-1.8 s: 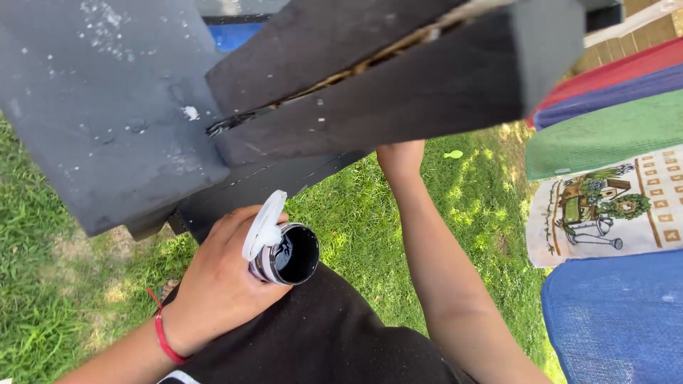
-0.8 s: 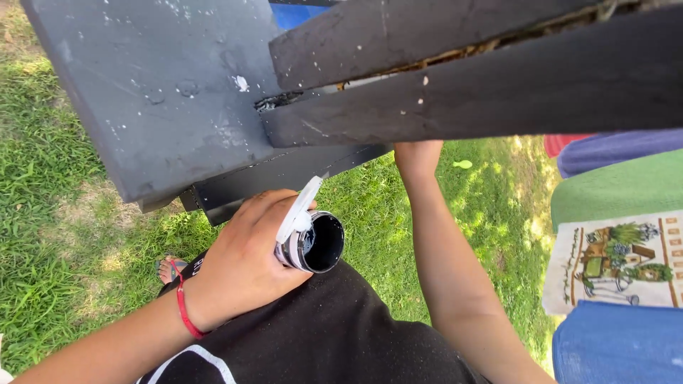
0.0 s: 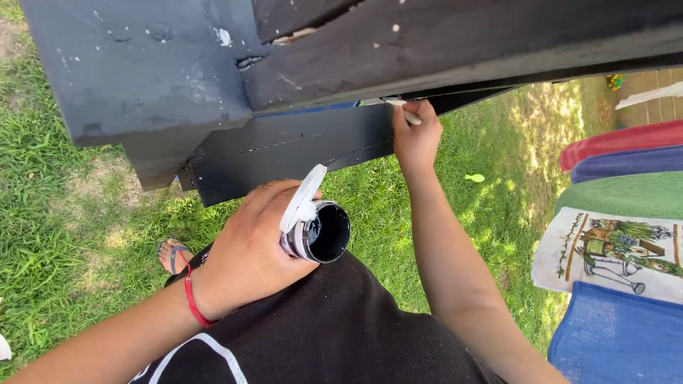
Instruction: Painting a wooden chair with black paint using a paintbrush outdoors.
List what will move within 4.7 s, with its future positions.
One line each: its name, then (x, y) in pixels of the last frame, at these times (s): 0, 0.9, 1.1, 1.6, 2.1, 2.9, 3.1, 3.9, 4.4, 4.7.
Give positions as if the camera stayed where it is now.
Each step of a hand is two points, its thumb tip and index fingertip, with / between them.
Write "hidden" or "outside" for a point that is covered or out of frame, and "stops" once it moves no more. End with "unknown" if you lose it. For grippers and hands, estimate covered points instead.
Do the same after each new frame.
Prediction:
small black paint jar with white flip lid: (318, 231) (388, 202) (413, 199) (420, 204) (409, 212) (375, 211) (368, 211) (359, 208) (380, 199) (409, 186)
paintbrush with pale wooden handle: (399, 107) (451, 139) (445, 128) (456, 140) (478, 154) (495, 137) (485, 119) (506, 138) (479, 160) (487, 150)
left hand: (325, 246)/(317, 195) (394, 212)/(394, 175) (424, 208)/(418, 174) (430, 212)/(422, 180) (418, 222)/(412, 187) (388, 223)/(383, 184) (382, 225)/(375, 186) (372, 223)/(367, 179) (394, 213)/(386, 172) (415, 199)/(414, 156)
right hand: (400, 110)/(403, 116) (456, 152)/(450, 144) (445, 135)/(440, 128) (462, 155)/(455, 144) (477, 170)/(472, 167) (489, 151)/(488, 145) (472, 134)/(474, 125) (509, 153)/(508, 147) (480, 179)/(487, 168) (512, 159)/(502, 152)

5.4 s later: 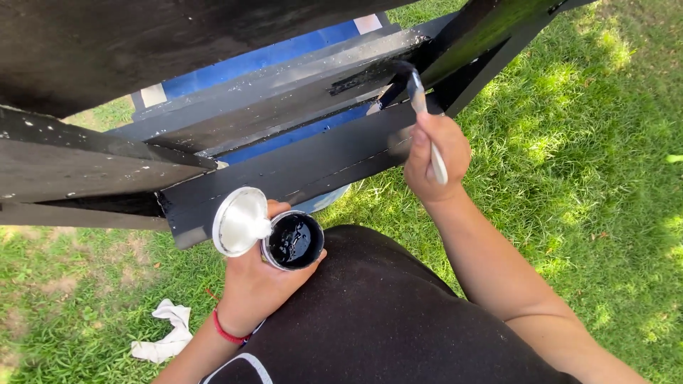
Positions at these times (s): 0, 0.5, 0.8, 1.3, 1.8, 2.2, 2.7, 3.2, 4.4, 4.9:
small black paint jar with white flip lid: (292, 240) (255, 260) (258, 257) (279, 248) (258, 258) (234, 262) (223, 283) (232, 257) outside outside
paintbrush with pale wooden handle: (423, 117) (291, 157) (413, 114) (377, 165) (407, 196) (410, 272) (284, 297) (324, 265) (28, 283) (15, 318)
left hand: (321, 253)/(290, 213) (284, 272)/(256, 232) (283, 273)/(261, 228) (305, 258)/(274, 220) (287, 262)/(244, 233) (258, 255)/(193, 234) (223, 276)/(186, 244) (266, 248)/(193, 229) (44, 356)/outside (13, 342)/outside
right hand: (422, 131)/(420, 117) (300, 182)/(302, 182) (409, 130)/(409, 110) (399, 194)/(395, 168) (427, 223)/(429, 197) (462, 297)/(451, 259) (297, 320)/(284, 289) (366, 284)/(348, 244) (64, 331)/(33, 340) (54, 359)/(10, 377)

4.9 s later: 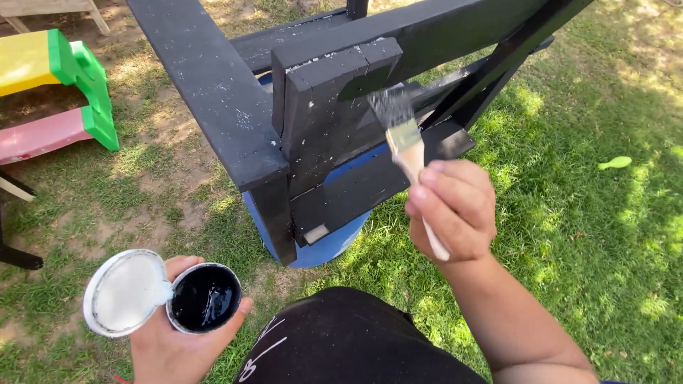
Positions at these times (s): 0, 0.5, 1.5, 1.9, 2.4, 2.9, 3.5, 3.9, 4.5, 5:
small black paint jar with white flip lid: (203, 298) (185, 293) (162, 291) (166, 290) (166, 290) (172, 288) (175, 288) (179, 292) (168, 303) (167, 309)
paintbrush with pale wooden handle: (411, 165) (371, 176) (387, 137) (377, 135) (383, 143) (358, 171) (365, 167) (384, 131) (339, 178) (371, 140)
left hand: (245, 303)/(201, 267) (226, 298)/(185, 263) (214, 292)/(166, 259) (218, 290)/(172, 255) (218, 291)/(172, 258) (222, 289)/(177, 255) (223, 289)/(181, 257) (228, 292)/(181, 255) (218, 302)/(172, 268) (218, 307)/(170, 272)
right hand: (413, 198)/(416, 191) (381, 210)/(384, 207) (388, 163)/(386, 157) (380, 160)/(376, 155) (382, 162)/(383, 158) (367, 190)/(364, 175) (371, 183)/(369, 176) (385, 152)/(378, 149) (344, 195)/(342, 186) (373, 170)/(372, 165)

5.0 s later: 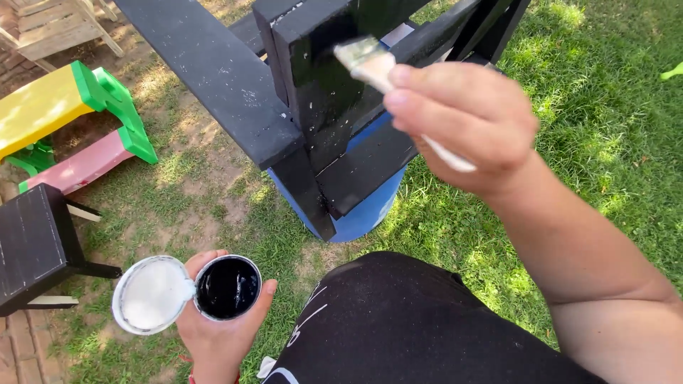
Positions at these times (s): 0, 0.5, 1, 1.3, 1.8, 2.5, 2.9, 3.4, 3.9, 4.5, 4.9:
small black paint jar with white flip lid: (225, 288) (231, 292) (234, 291) (238, 286) (237, 284) (233, 282) (237, 277) (243, 270) (244, 270) (235, 274) (236, 272)
paintbrush with pale wooden handle: (386, 81) (352, 152) (382, 107) (347, 164) (352, 166) (347, 164) (369, 122) (366, 130) (374, 95) (402, 95) (376, 147)
left hand: (269, 281)/(221, 256) (272, 285)/(224, 263) (276, 284)/(227, 261) (277, 280)/(231, 257) (277, 278)/(233, 255) (275, 278)/(228, 253) (280, 273)/(230, 243) (286, 267)/(241, 238) (286, 266)/(240, 237) (277, 272)/(229, 241) (279, 269)/(234, 241)
right hand: (394, 115)/(391, 109) (360, 167)/(354, 158) (410, 143)/(406, 125) (354, 176)/(350, 165) (355, 169)/(361, 170) (351, 176)/(353, 181) (380, 146)/(373, 134) (374, 152)/(375, 152) (385, 124)/(378, 111) (407, 114)/(406, 120) (375, 156)/(382, 170)

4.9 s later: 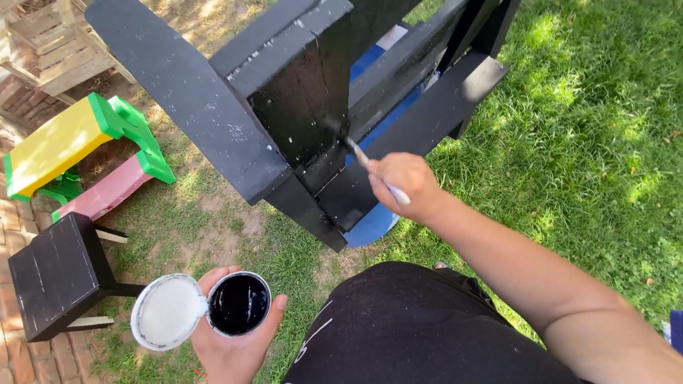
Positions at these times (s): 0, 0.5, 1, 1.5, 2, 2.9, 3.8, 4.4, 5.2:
small black paint jar with white flip lid: (237, 304) (242, 299) (248, 301) (245, 307) (243, 310) (253, 304) (314, 292) (395, 231) (392, 230)
paintbrush with pale wooden handle: (368, 164) (410, 90) (361, 121) (335, 178) (349, 175) (373, 89) (425, 193) (464, 160) (492, 196)
left hand: (280, 297)/(233, 272) (282, 292)/(236, 268) (289, 297)/(243, 274) (285, 301)/(237, 279) (280, 303)/(233, 283) (290, 299)/(243, 277) (344, 289)/(298, 265) (418, 223)/(380, 214) (401, 224)/(368, 206)
right hand: (368, 174)/(377, 187) (434, 123)/(425, 112) (371, 160)/(373, 172) (343, 194)/(331, 186) (366, 193)/(356, 189) (403, 87)/(403, 125) (444, 206)/(430, 197) (483, 174)/(476, 158) (528, 207)/(512, 180)

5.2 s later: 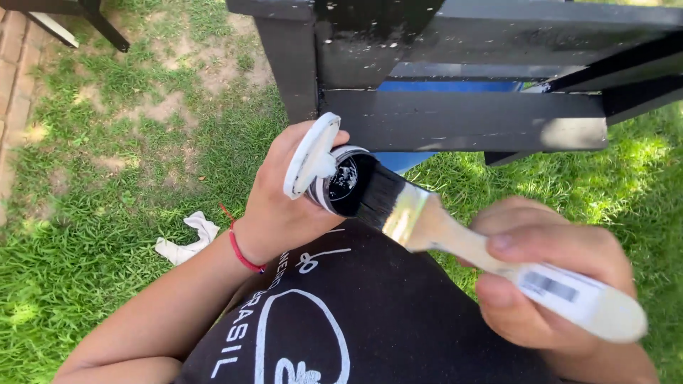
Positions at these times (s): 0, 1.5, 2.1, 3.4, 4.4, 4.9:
small black paint jar with white flip lid: (344, 182) (258, 177) (260, 174) (230, 180) stops
paintbrush with pale wooden handle: (461, 241) (390, 115) (381, 111) (381, 117) (362, 114) (367, 117)
left hand: (358, 185)/(343, 138) (286, 186)/(257, 142) (289, 184)/(259, 137) (260, 188)/(225, 146) stops
right hand: (480, 282)/(496, 245) (381, 141)/(385, 125) (380, 126)/(379, 110) (365, 163)/(369, 143) (354, 121)/(354, 121) (372, 131)/(365, 123)

